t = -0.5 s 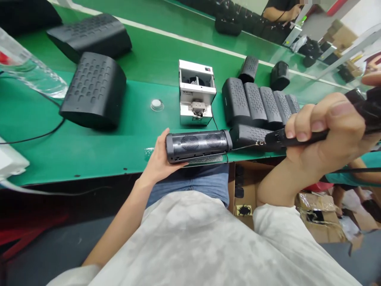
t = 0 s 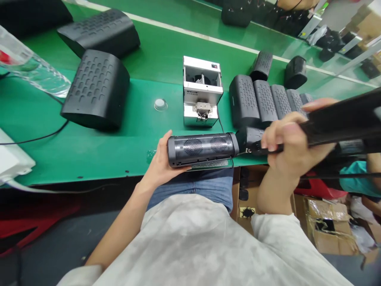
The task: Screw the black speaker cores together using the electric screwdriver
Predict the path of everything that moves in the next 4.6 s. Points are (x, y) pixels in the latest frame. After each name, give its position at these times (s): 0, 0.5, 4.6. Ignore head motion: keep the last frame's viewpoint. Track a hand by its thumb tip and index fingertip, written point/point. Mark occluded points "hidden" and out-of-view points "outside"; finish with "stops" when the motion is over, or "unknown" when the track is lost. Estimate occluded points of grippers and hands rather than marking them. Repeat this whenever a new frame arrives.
left hand: (191, 167)/(171, 132) (186, 166)/(173, 136) (180, 165)/(180, 144)

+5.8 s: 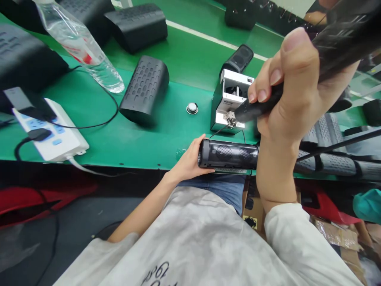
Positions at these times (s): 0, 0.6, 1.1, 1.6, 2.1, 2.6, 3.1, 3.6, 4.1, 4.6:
black electric screwdriver: (310, 68) hidden hidden outside (326, 33) (316, 64) (282, 68) (278, 78) (348, 50) (331, 54)

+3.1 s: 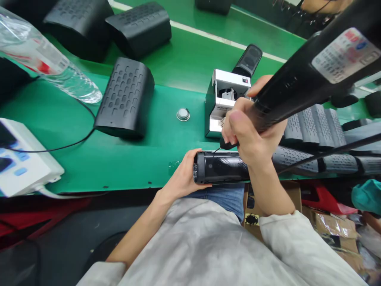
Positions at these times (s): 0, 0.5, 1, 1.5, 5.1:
black speaker with mesh grille: (225, 168) (227, 167) (228, 167) (227, 166) (222, 122)
black electric screwdriver: (298, 83) (290, 95) outside (358, 58) hidden
left hand: (210, 185)/(203, 151) (211, 184)/(202, 150) (211, 182)/(202, 149) (210, 182)/(201, 149) (195, 143)/(201, 137)
right hand: (227, 116)/(242, 101) (219, 127)/(233, 108) (341, 38)/outside (315, 49)/(329, 39) unknown

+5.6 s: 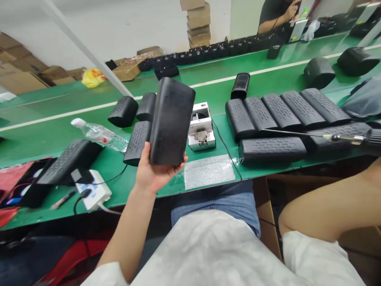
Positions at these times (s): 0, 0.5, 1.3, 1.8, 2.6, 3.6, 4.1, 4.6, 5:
black speaker with mesh grille: (171, 123) (203, 168) stops
black electric screwdriver: hidden (246, 117) (191, 79) (193, 91) (197, 112) (193, 79) (206, 83) (220, 89) (220, 100)
left hand: (150, 142)/(177, 143) (193, 187)/(179, 164) (194, 188)/(183, 161) stops

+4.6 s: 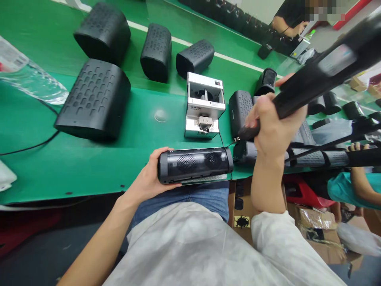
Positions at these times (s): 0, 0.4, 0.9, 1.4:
black electric screwdriver: (307, 83) (290, 97) (312, 102) (279, 42)
right hand: (259, 95)/(278, 86) (251, 106)/(265, 99) (285, 91)/(309, 73) (241, 21)/(262, 21)

